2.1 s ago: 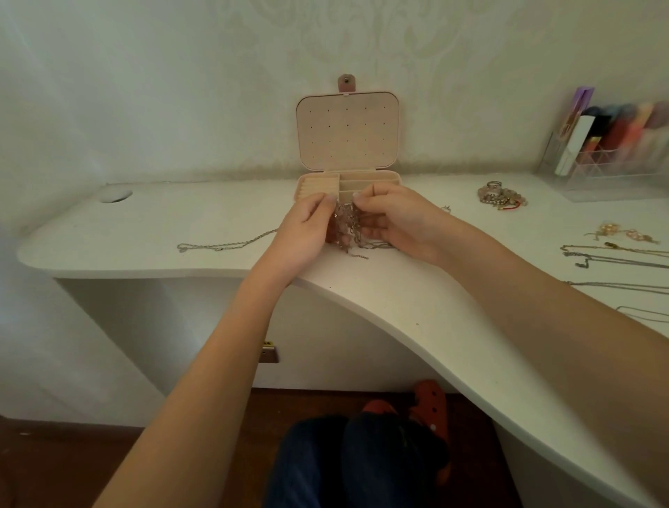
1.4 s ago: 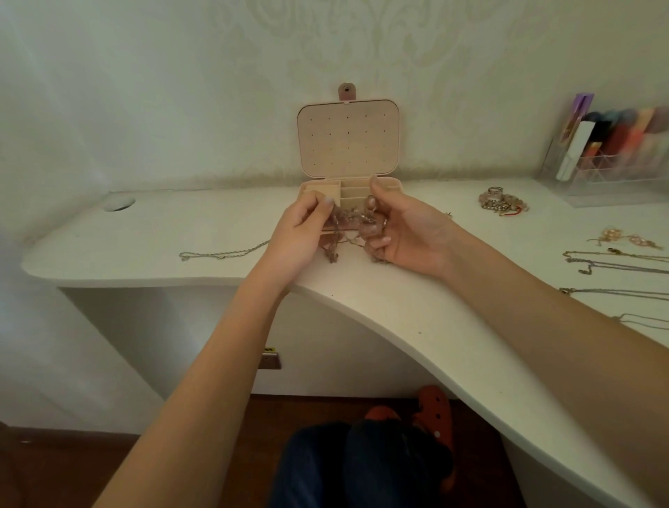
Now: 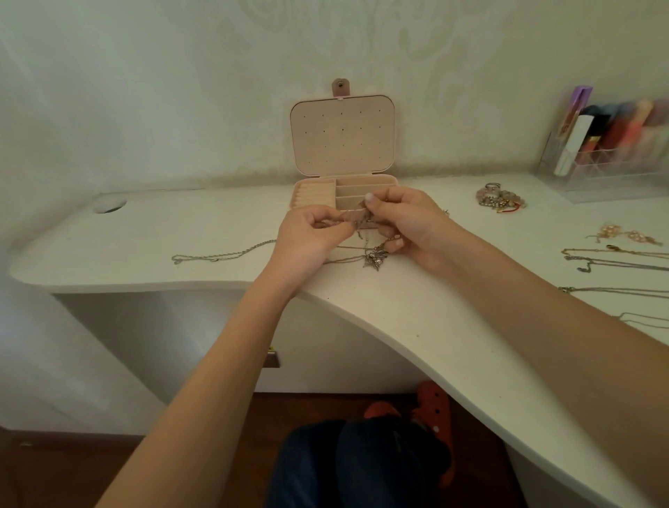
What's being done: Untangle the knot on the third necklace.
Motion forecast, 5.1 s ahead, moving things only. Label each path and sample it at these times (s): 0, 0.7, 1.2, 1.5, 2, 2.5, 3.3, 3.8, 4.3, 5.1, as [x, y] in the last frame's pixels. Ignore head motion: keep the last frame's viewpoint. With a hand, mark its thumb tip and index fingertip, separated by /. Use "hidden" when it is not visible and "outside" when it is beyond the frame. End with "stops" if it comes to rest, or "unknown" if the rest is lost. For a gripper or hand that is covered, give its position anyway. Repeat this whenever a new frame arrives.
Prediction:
tangled bunch of necklaces: [364, 243] [361, 245] [354, 245] [358, 239] [344, 239] [343, 241] [350, 238] [351, 236] [351, 242] [351, 232]
left hand: [353, 223]/[356, 224] [342, 228]/[345, 231] [343, 217]/[331, 226] [334, 220]/[343, 211] [321, 223]/[327, 207] [322, 224]/[316, 221] [330, 243]/[334, 214] [327, 253]/[342, 214] [324, 257]/[354, 217] [333, 251]/[315, 169]
right hand: [361, 198]/[363, 205] [372, 186]/[378, 191] [355, 223]/[353, 228] [362, 205]/[368, 211] [370, 197]/[370, 205] [332, 217]/[330, 224] [366, 200]/[360, 213] [380, 191]/[380, 200] [374, 192]/[377, 196] [368, 197]/[384, 207]

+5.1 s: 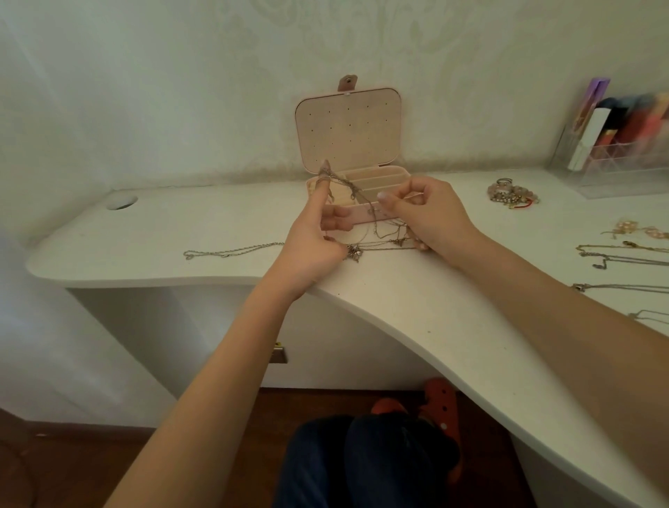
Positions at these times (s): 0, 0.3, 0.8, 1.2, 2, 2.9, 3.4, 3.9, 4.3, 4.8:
tangled bunch of necklaces: [361, 228] [339, 229] [330, 233] [341, 232] [365, 241] [338, 249] [352, 242] [354, 238] [357, 237] [348, 246]
left hand: [343, 247]/[325, 165] [343, 208]/[285, 164] [310, 192]/[292, 169] [307, 183]/[316, 176] [362, 196]/[363, 184] [330, 167]/[354, 188] [354, 212]/[357, 196] [354, 214]/[363, 205] [350, 224]/[362, 220] [325, 219]/[339, 213]
right hand: [378, 193]/[394, 203] [366, 206]/[390, 214] [401, 166]/[419, 200] [415, 162]/[426, 197] [413, 194]/[399, 207] [348, 232]/[350, 226] [367, 206]/[370, 204] [381, 195]/[379, 197] [384, 185]/[384, 187] [388, 178]/[391, 177]

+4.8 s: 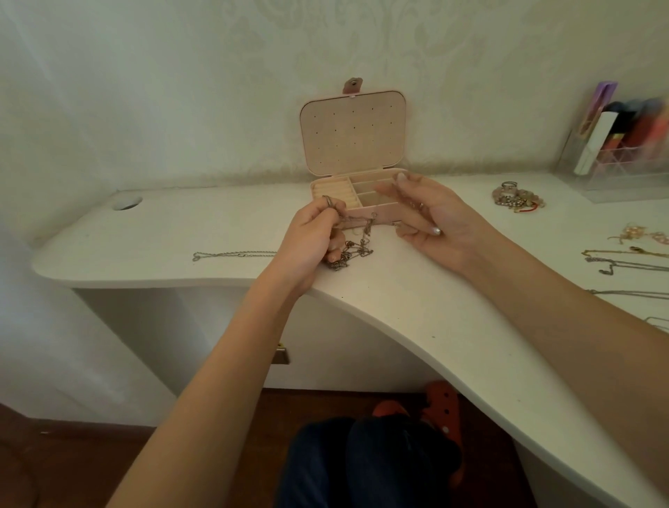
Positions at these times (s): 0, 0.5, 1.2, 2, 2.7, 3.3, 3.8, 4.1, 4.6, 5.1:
tangled bunch of necklaces: [352, 249] [346, 245] [343, 244] [273, 255] [279, 251] [263, 245] stops
thin silver chain necklace: hidden hidden [378, 223] [424, 193] [423, 256] [413, 228] [427, 124] [491, 88] [491, 93] [525, 98]
left hand: [329, 222]/[343, 216] [301, 215]/[319, 184] [302, 221]/[294, 196] [331, 198]/[333, 220] [350, 194]/[342, 227] [415, 166]/[425, 165] [402, 165]/[412, 163] [387, 189]/[393, 195] [369, 240]/[371, 232] [326, 195]/[316, 226]
right hand: [393, 181]/[396, 180] [397, 208]/[388, 195] [398, 209]/[398, 214] [422, 174]/[419, 185] [426, 240]/[423, 238] [431, 140]/[425, 136] [516, 21]/[505, 22] [574, 14]/[561, 12] [608, 4]/[586, 9] [573, 49]/[555, 62]

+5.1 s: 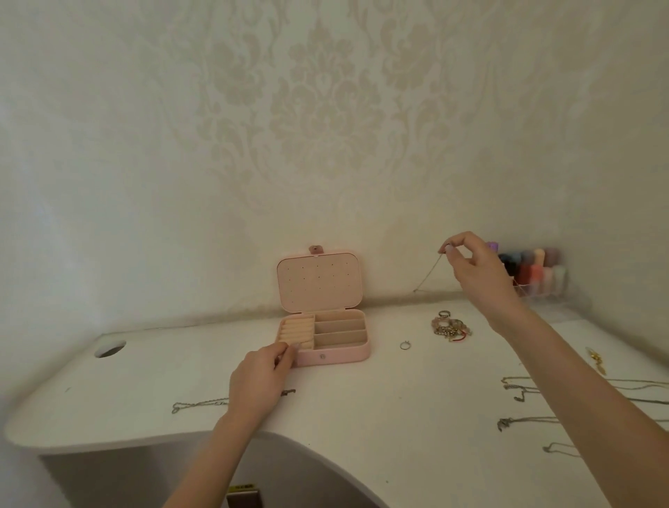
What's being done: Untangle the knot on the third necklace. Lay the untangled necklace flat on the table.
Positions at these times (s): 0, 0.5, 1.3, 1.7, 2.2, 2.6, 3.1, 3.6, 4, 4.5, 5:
tangled bunch of necklaces: [285, 393] [285, 393] [285, 393] [285, 393] [285, 393] [285, 393] [285, 393] [285, 393] [285, 393] [285, 393] [240, 410]
thin silver chain necklace: [429, 272] [424, 319] [371, 368] [379, 355] [372, 322] [383, 324] [418, 348] [437, 363] [437, 364] [431, 368] [431, 368]
left hand: [294, 341]/[286, 368] [288, 340]/[276, 368] [398, 305]/[377, 281] [393, 318]/[396, 306] [367, 329]/[369, 336] [349, 345]/[352, 351] [345, 353]/[354, 356] [356, 357]/[367, 345] [361, 365]/[371, 367] [318, 374]/[337, 363] [246, 384]/[245, 366]
right hand: [450, 245]/[442, 252] [485, 266]/[476, 272] [365, 274]/[363, 280] [372, 277]/[367, 284] [412, 279]/[406, 283] [443, 289]/[438, 293] [489, 333]/[490, 339] [530, 347]/[524, 361] [526, 349]/[511, 342] [487, 340]/[472, 324] [279, 386]/[266, 365]

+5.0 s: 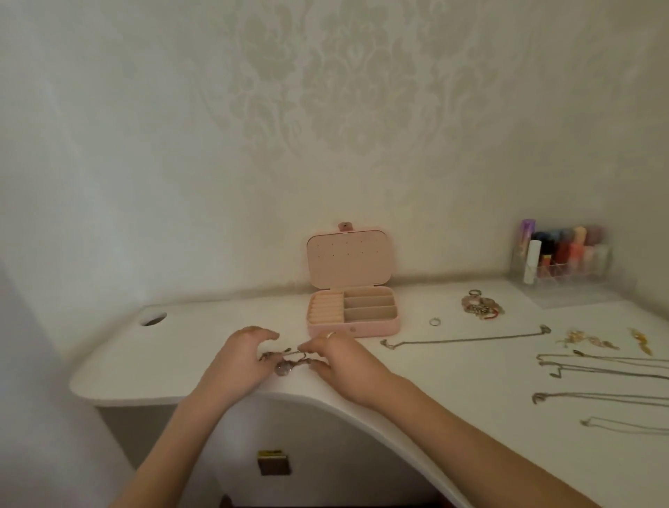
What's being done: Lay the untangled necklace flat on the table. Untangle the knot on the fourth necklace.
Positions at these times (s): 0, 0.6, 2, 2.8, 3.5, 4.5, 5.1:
tangled bunch of necklaces: [287, 364] [289, 352] [289, 353] [276, 354] [274, 347] [273, 356] [287, 361]
left hand: [280, 353]/[279, 337] [280, 321]/[277, 324] [280, 328]/[271, 324] [246, 327]/[243, 324] [243, 340]/[244, 326] [226, 325]/[220, 321] [304, 361]/[308, 356]
right hand: [312, 355]/[299, 336] [302, 334]/[293, 335] [285, 331]/[287, 332] [301, 351]/[302, 352] [340, 295]/[340, 301] [289, 370]/[294, 387] [322, 365]/[331, 361]

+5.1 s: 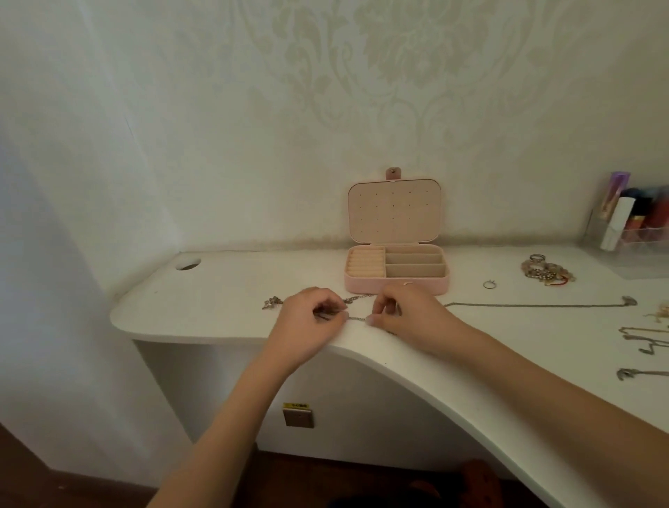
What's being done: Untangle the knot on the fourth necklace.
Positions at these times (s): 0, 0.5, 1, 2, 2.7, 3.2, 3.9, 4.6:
tangled bunch of necklaces: [324, 311] [323, 313] [320, 313] hidden [297, 314] stops
fine silver pendant necklace: [359, 318] [394, 305] [366, 285] [432, 299] [419, 291] [381, 285] [399, 311] [482, 315]
left hand: [342, 314]/[347, 309] [343, 320]/[352, 314] [299, 269]/[296, 270] [334, 284]/[338, 290] [374, 275]/[387, 279] [330, 248]/[342, 252] [373, 273]/[377, 284] [397, 306]/[408, 303]
right hand: [362, 319]/[372, 315] [409, 258]/[412, 265] [422, 271]/[396, 275] [405, 249]/[392, 264] [409, 281]/[398, 269] [412, 283]/[405, 286] [399, 249]/[399, 254] [550, 293]/[553, 294]

